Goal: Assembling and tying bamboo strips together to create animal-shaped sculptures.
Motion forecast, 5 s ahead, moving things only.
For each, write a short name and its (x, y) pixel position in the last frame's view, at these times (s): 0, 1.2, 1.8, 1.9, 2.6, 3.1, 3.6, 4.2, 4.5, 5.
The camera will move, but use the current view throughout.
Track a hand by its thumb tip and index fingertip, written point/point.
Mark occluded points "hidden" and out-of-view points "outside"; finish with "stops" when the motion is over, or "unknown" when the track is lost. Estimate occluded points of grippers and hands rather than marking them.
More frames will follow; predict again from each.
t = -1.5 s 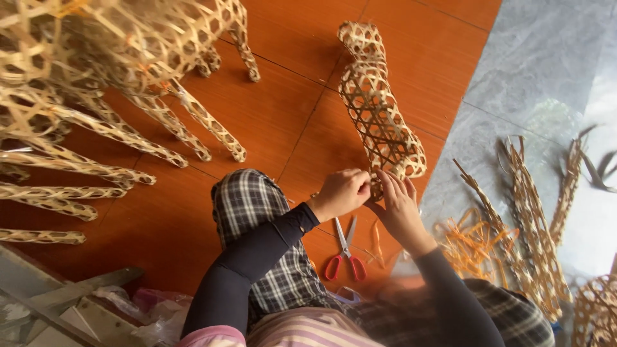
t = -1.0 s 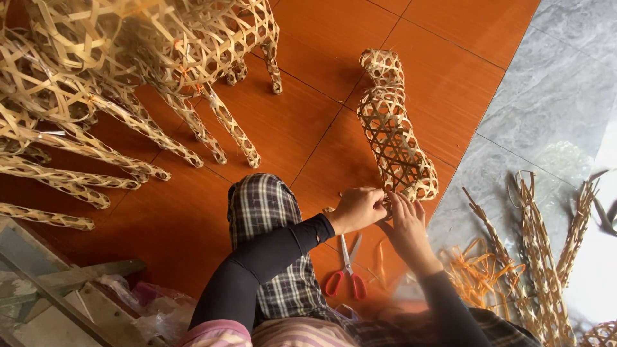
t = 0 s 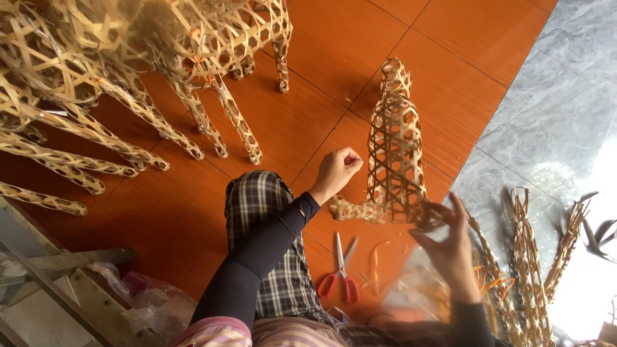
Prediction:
woven bamboo horse frame: (396, 159) (415, 146) (435, 106) (423, 111) (411, 137) (399, 144) (390, 131) (409, 143) (387, 123) (399, 129)
thin bamboo strip: hidden hidden hidden hidden hidden hidden (393, 175) (444, 231) (474, 237) (473, 251)
left hand: (361, 160)/(358, 162) (380, 211)/(379, 199) (386, 207)/(378, 167) (384, 166)/(369, 136) (381, 159)/(377, 128) (385, 169)/(389, 139) (377, 156)/(379, 133) (389, 179)/(394, 160) (369, 161)/(374, 144) (364, 154)/(377, 149)
right hand: (411, 234)/(451, 196) (458, 257)/(459, 224) (434, 228)/(434, 212) (437, 228)/(431, 212) (416, 238)/(413, 224) (408, 220)/(410, 207) (408, 177)/(413, 181) (418, 224)/(415, 224) (483, 245)/(481, 243) (482, 255)/(482, 254)

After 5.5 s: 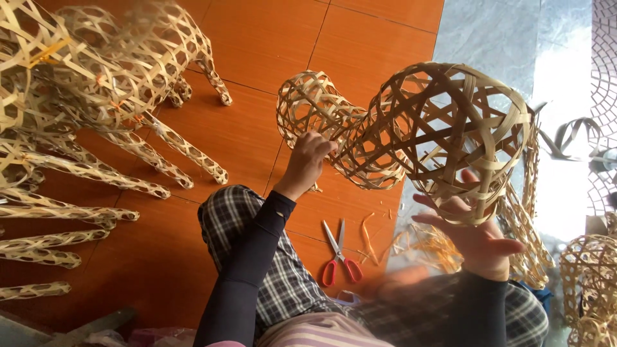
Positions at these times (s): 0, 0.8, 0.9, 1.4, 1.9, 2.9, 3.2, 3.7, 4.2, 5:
woven bamboo horse frame: (366, 140) (374, 135) (371, 118) (375, 111) (369, 110) (368, 112) (373, 114) (365, 102) (360, 93) (352, 89)
left hand: (325, 148)/(335, 146) (324, 144)/(339, 136) (326, 141)/(339, 119) (351, 150)/(356, 134) (342, 148)/(340, 151) (347, 145)/(347, 141) (355, 142)/(343, 134) (354, 157)/(341, 132) (347, 143)/(315, 107) (343, 154)/(339, 145)
right hand: (524, 246)/(455, 180) (468, 212)/(436, 178) (448, 200)/(432, 176) (422, 217)/(405, 172) (394, 221)/(389, 174) (402, 227)/(397, 176) (406, 226)/(406, 176) (359, 175)/(365, 133) (362, 183)/(354, 151) (366, 178)/(372, 147)

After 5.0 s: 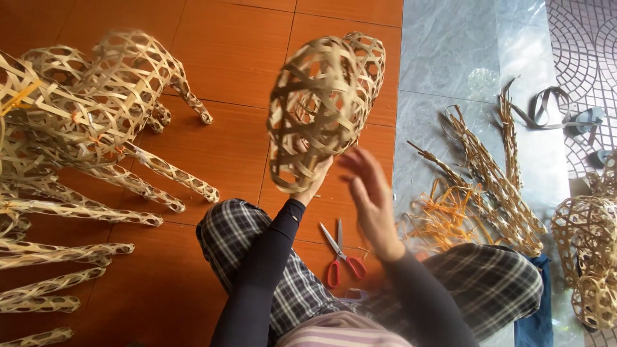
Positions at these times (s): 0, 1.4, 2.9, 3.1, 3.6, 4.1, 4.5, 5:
woven bamboo horse frame: (333, 96) (296, 103) (296, 98) (299, 104) (330, 132) (325, 147) (356, 119) (372, 86)
left hand: (331, 160)/(327, 151) (272, 156)/(231, 126) (246, 153)/(239, 131) (274, 155)/(235, 123) (319, 185)/(322, 175) (315, 187)/(305, 167) (299, 170)/(264, 122) (333, 171)/(330, 162)
right hand: (354, 178)/(356, 147) (408, 173)/(421, 157) (420, 171)/(442, 149) (415, 201)/(420, 181) (403, 195)/(404, 178) (405, 180)/(418, 163) (397, 163)/(422, 140) (390, 159)/(377, 153)

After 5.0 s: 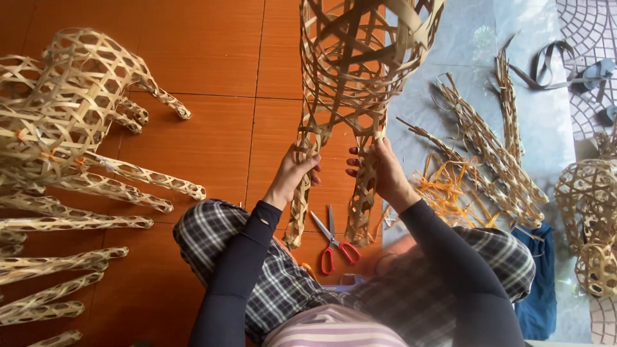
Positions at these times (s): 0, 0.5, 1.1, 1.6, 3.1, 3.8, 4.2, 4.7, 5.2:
woven bamboo horse frame: (352, 63) (343, 62) (310, 93) (293, 141) (335, 113) (344, 120) (304, 103) (289, 105) (287, 102)
woven bamboo leg tube: (461, 167) (461, 167) (461, 167) (461, 167) (483, 161) (392, 233) (347, 243) (329, 230) (343, 224)
left hand: (318, 158)/(316, 148) (307, 146)/(305, 148) (261, 152)/(242, 113) (285, 184)/(283, 174) (309, 155)/(295, 131) (321, 157)/(305, 132) (294, 141)/(264, 127) (287, 145)/(260, 135) (297, 154)/(252, 144)
right hand: (377, 140)/(364, 135) (369, 149)/(364, 141) (369, 145)/(375, 121) (368, 124)/(381, 100) (523, 111)/(517, 101) (415, 161)/(403, 151) (363, 177)/(355, 150) (337, 173)/(336, 153) (337, 165)/(337, 155)

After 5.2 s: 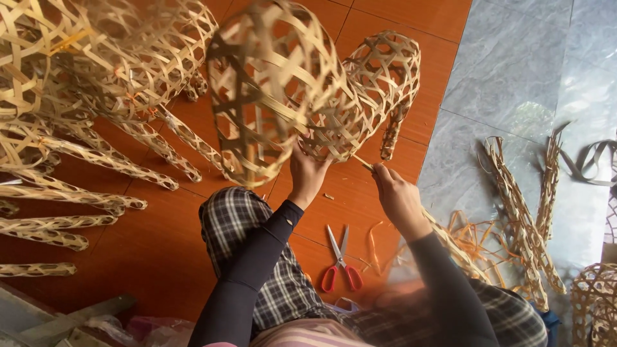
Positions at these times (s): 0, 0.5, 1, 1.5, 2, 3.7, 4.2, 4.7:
woven bamboo horse frame: (342, 101) (360, 113) (357, 107) (377, 114) (367, 112) (345, 124) (349, 116) (355, 117)
woven bamboo leg tube: (436, 229) (406, 212) (380, 221) (367, 215) (377, 192) (369, 195) (356, 203) (353, 192)
left hand: (336, 153)/(296, 131) (342, 168)/(335, 165) (340, 153)/(311, 133) (336, 169)/(345, 154) (338, 165)/(330, 170) (344, 164)/(334, 149) (332, 157)/(343, 144) (328, 165)/(335, 152)
right hand: (374, 175)/(377, 165) (366, 171)/(382, 163) (367, 178)/(367, 176) (363, 177)/(373, 175) (364, 177)/(371, 179) (350, 177)/(355, 168) stops

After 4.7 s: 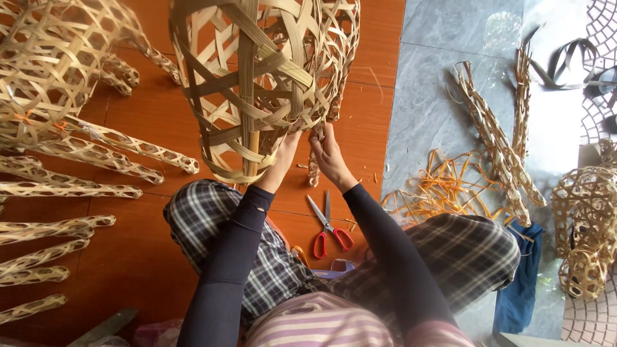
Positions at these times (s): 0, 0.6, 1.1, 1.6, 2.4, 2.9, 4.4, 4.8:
woven bamboo horse frame: (304, 72) (289, 76) (325, 105) (343, 108) (341, 110) (341, 110) (333, 107) (328, 111)
woven bamboo leg tube: (316, 154) (317, 149) (334, 196) (337, 200) (338, 208) (340, 203) (339, 194) (333, 201)
left hand: (290, 131)/(292, 115) (298, 130)/(293, 113) (286, 127)/(274, 125) (324, 137)/(311, 134) (354, 150)/(358, 149) (343, 145)/(345, 146) (308, 140)/(310, 137) (308, 129)/(309, 133)
right hand: (313, 136)/(314, 130) (306, 145)/(317, 121) (309, 166)/(315, 158) (324, 166)/(326, 164) (342, 152)/(336, 161) (346, 149)/(343, 150) (325, 135)/(321, 134) (322, 138)/(317, 136)

